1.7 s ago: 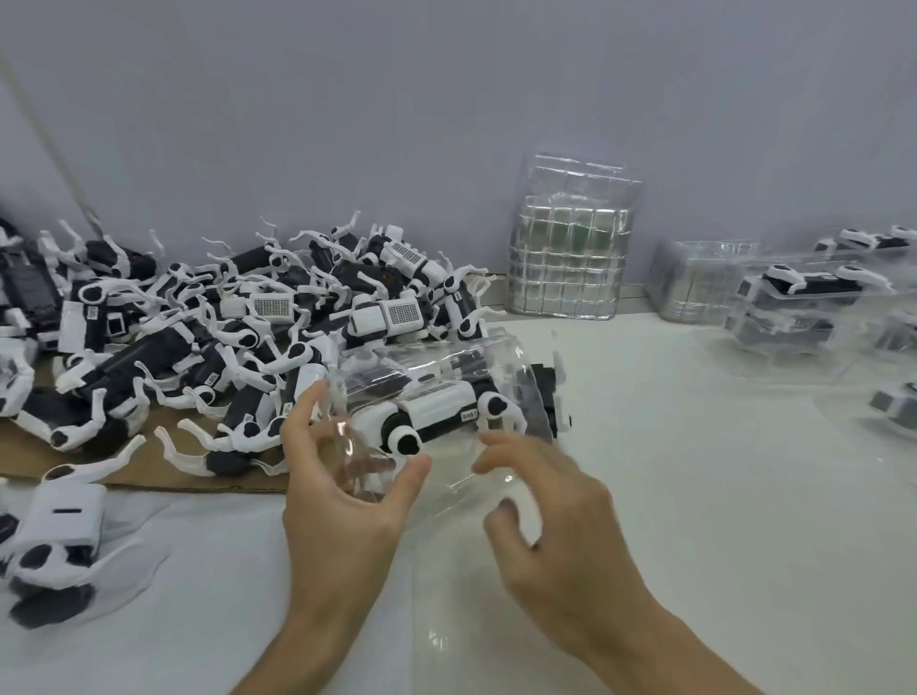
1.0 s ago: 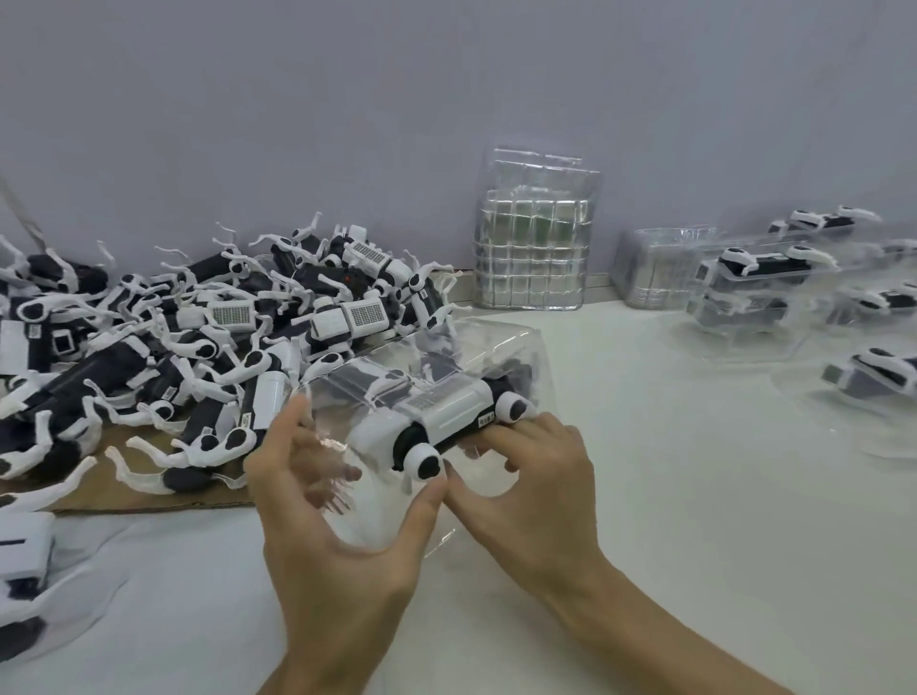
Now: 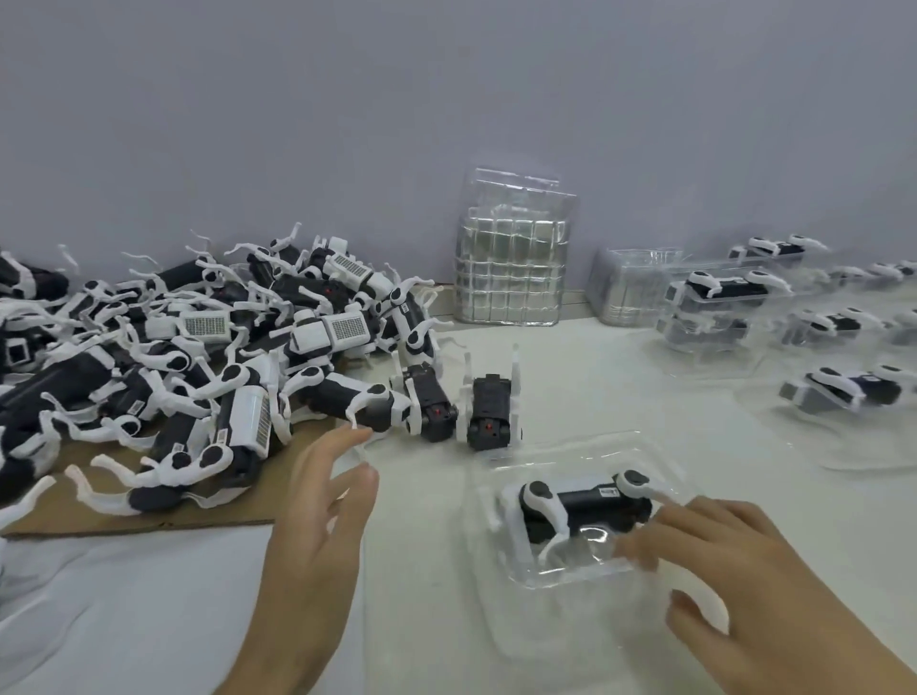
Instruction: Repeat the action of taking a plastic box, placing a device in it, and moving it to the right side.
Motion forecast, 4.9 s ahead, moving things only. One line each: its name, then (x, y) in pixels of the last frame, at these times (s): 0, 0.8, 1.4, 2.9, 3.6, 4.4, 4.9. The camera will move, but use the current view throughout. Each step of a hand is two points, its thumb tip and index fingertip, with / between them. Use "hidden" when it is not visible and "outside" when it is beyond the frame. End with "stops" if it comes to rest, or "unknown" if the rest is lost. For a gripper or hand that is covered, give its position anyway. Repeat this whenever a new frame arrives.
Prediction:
black and white robot dog: (580, 512) (735, 398) (836, 390) (794, 387) stops
clear plastic tray: (580, 530) (725, 418) (825, 414) (797, 415) stops
black and white robot dog: (490, 408) (490, 408) (490, 408) (539, 376) (531, 373) (576, 381) (587, 377)
clear plastic tray: hidden hidden hidden (535, 190) (536, 168) (467, 488) (443, 467)
clear plastic tray: hidden hidden hidden hidden (545, 159) (465, 497) (446, 473)
left hand: (367, 472)/(378, 428) (377, 482)/(381, 443) (385, 488)/(386, 448) (487, 327)/(501, 318) (496, 158)/(501, 157) (391, 546)/(378, 480) (363, 517)/(307, 474)
right hand: (676, 600)/(607, 567) (701, 473)/(656, 452) (785, 471)/(766, 434) (521, 411)/(513, 397) (491, 455)/(501, 425) (576, 406)/(571, 372) (460, 520)/(456, 499)

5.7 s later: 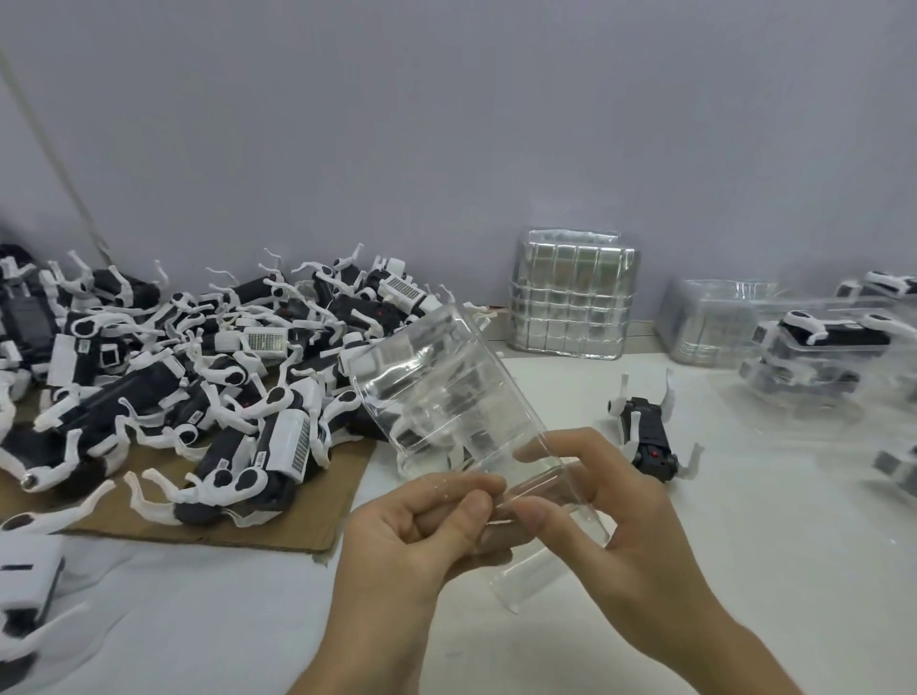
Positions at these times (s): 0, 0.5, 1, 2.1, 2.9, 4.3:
black and white robot dog: (648, 436) (648, 436) (648, 436) (639, 437) (601, 450) (615, 438)
clear plastic tray: (466, 437) (424, 443) (430, 506) (419, 519) (424, 518) (431, 517)
clear plastic tray: (473, 447) (629, 335) (709, 364) (709, 450) stops
left hand: (492, 512)/(507, 489) (375, 459)/(397, 473) (334, 476)/(384, 472) (339, 495)/(362, 499) (342, 498)/(366, 504) (359, 501)/(380, 505)
right hand: (518, 496)/(520, 456) (647, 401)/(653, 368) (718, 416)/(767, 359) (686, 428)/(678, 415) (616, 443)/(609, 419) (623, 468)/(616, 427)

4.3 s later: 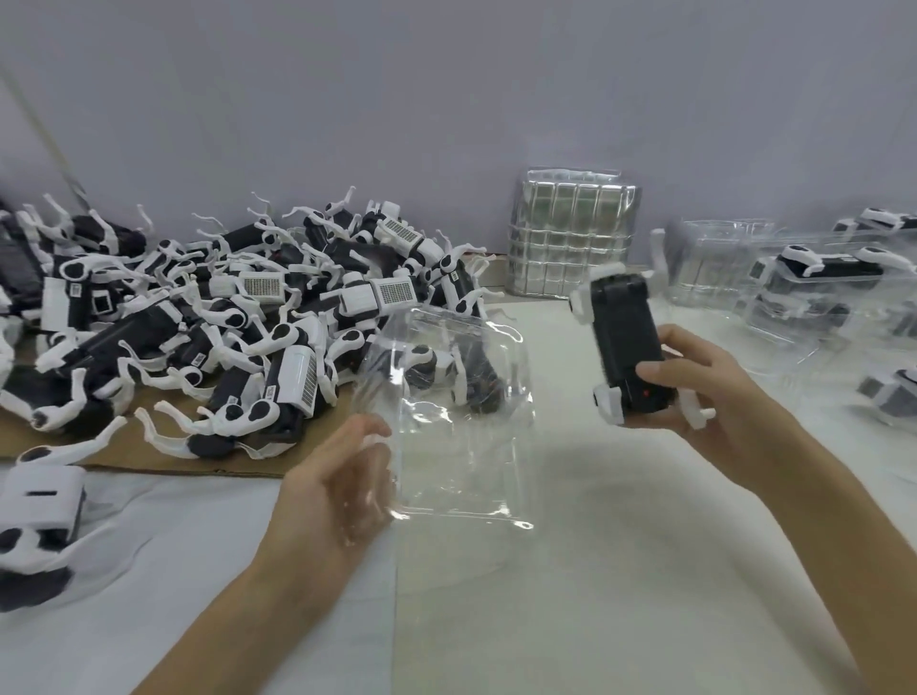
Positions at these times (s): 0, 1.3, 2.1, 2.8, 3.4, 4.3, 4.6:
black and white robot dog: (628, 344) (530, 416) (511, 474) (469, 434) (475, 413) (463, 402) (459, 400)
clear plastic tray: (451, 423) (506, 465) (513, 519) (469, 458) (477, 425) (468, 419) (464, 414)
left hand: (375, 422)/(394, 428) (478, 520)/(463, 517) (439, 470)/(430, 419) (377, 439)/(364, 376) (450, 476)/(411, 398) (443, 476)/(382, 383) (449, 468)/(373, 380)
right hand: (628, 386)/(620, 352) (547, 450)/(538, 402) (537, 497)/(497, 446) (591, 359)/(546, 384) (557, 389)/(552, 344) (552, 414)/(547, 340) (544, 415)/(545, 347)

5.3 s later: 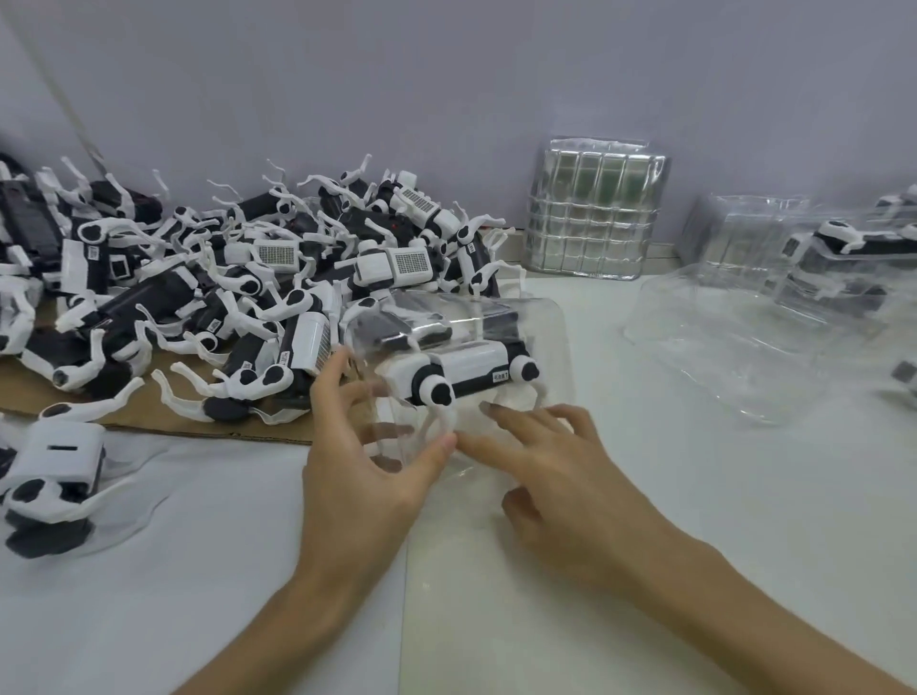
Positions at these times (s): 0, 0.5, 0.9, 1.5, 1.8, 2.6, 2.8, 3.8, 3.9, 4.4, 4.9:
black and white robot dog: (466, 370) (485, 368) (464, 360) (480, 385) (457, 372) (706, 406) (805, 363) (744, 302) (711, 292) (754, 276) (800, 273)
clear plastic tray: (461, 380) (476, 382) (460, 378) (486, 408) (459, 398) (702, 440) (789, 396) (735, 335) (703, 325) (748, 303) (794, 299)
clear plastic tray: (731, 344) (731, 344) (731, 344) (726, 336) (655, 326) (660, 260) stops
left hand: (466, 432)/(360, 341) (461, 441)/(366, 339) (421, 409)/(352, 348) (409, 420)/(382, 347) (358, 426)/(349, 332) (437, 429)/(464, 442) (431, 426)/(456, 433) (443, 447)/(457, 435) (436, 438)/(457, 434) (456, 463)/(458, 438) (439, 440)/(456, 440)
right hand: (522, 490)/(445, 434) (490, 478)/(478, 445) (497, 458)/(475, 427) (732, 368)/(716, 324) (687, 360)/(676, 309) (636, 490)/(551, 434) (701, 446)/(681, 408) (649, 407)/(628, 360) (624, 387)/(602, 343) (677, 341)/(648, 307) (733, 334)/(702, 298)

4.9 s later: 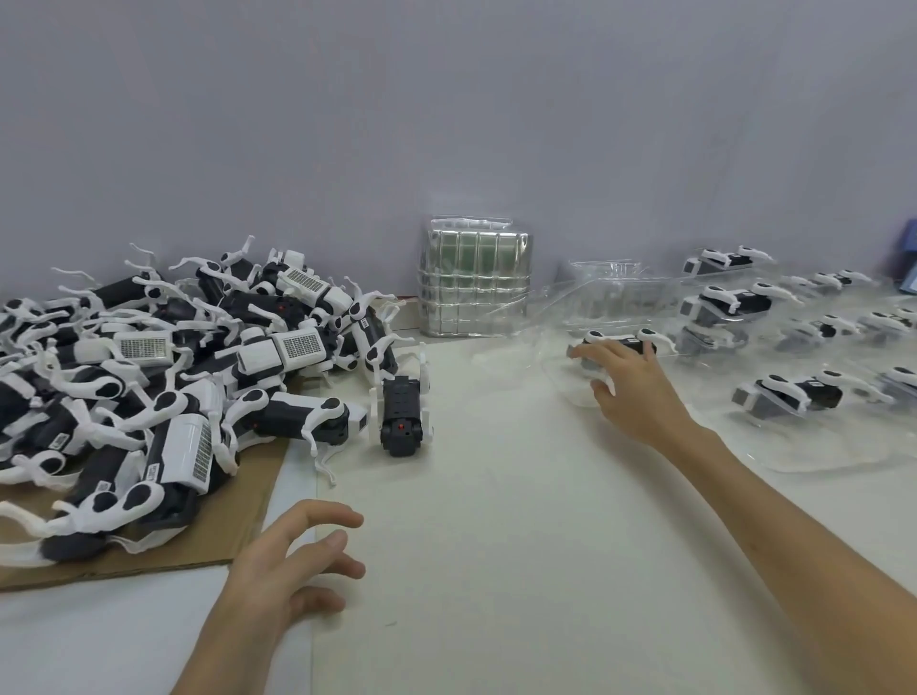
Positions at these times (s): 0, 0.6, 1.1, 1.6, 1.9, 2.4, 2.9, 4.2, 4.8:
black and white robot dog: (620, 347) (663, 337) (646, 339) stops
clear plastic tray: (620, 367) (663, 359) (650, 361) stops
clear plastic tray: (552, 327) (552, 327) (552, 327) (496, 302) (431, 356) (340, 449) (330, 455) (373, 584) (362, 579)
black and white robot dog: (401, 414) (401, 414) (401, 414) (401, 414) (401, 414) (401, 414) (401, 414) (401, 414) (384, 401)
left hand: (341, 534)/(358, 531) (342, 544)/(362, 532) (350, 547)/(367, 532) (350, 546)/(368, 536) (370, 547)/(377, 510) (374, 544)/(385, 531) (367, 546)/(359, 549) (286, 569)/(325, 474) (296, 560)/(330, 483)
right hand: (600, 382)/(571, 353) (631, 381)/(626, 340) (608, 347)/(607, 294) (536, 337)/(534, 329) (459, 397)/(469, 384) (380, 525)/(393, 481) (361, 544)/(374, 509) (482, 399)/(472, 412) (395, 414)/(410, 394)

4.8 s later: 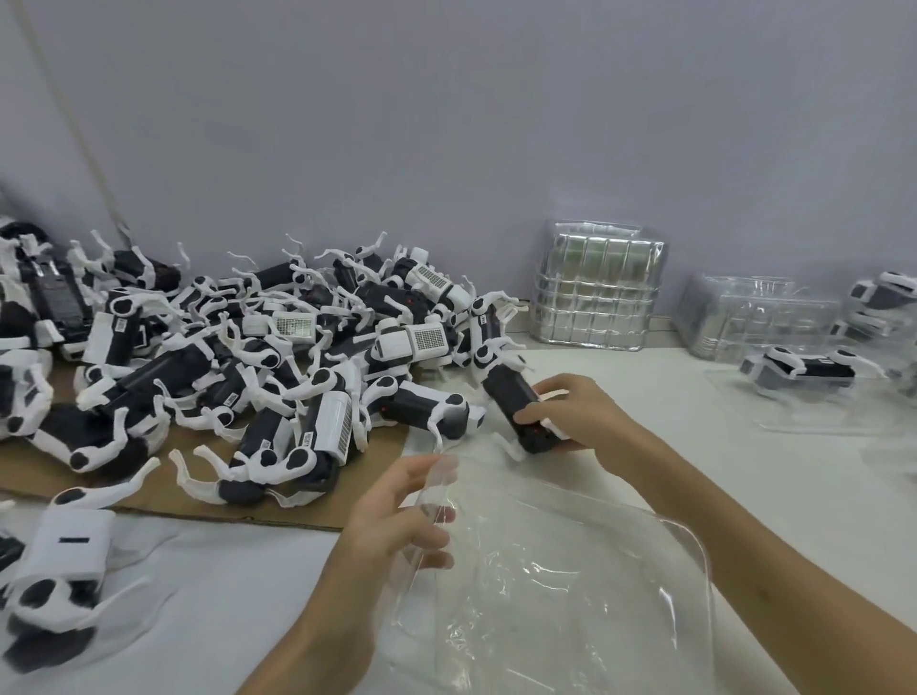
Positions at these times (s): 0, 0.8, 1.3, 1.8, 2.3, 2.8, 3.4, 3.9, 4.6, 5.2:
clear plastic tray: (552, 588) (537, 560) (517, 542) (519, 534) (513, 523) (522, 516) (527, 500) (530, 501) (535, 462) (544, 482)
black and white robot dog: (517, 404) (549, 464) (530, 497) (528, 509) (518, 499) (529, 499) (536, 499) (533, 496) (545, 460) (549, 473)
left hand: (441, 547)/(469, 478) (438, 485)/(440, 456) (420, 480)/(418, 448) (426, 479)/(414, 440) (416, 479)/(400, 430) (423, 475)/(406, 424) (490, 544)/(431, 422) (495, 548)/(431, 426) (476, 540)/(456, 460) (435, 487)/(437, 454)
right hand: (514, 417)/(528, 399) (558, 490)/(549, 422) (539, 512)/(514, 453) (541, 520)/(508, 469) (568, 470)/(558, 382) (625, 527)/(566, 427) (604, 499)/(571, 417) (598, 506)/(572, 408) (614, 478)/(597, 373) (611, 477)/(585, 424)

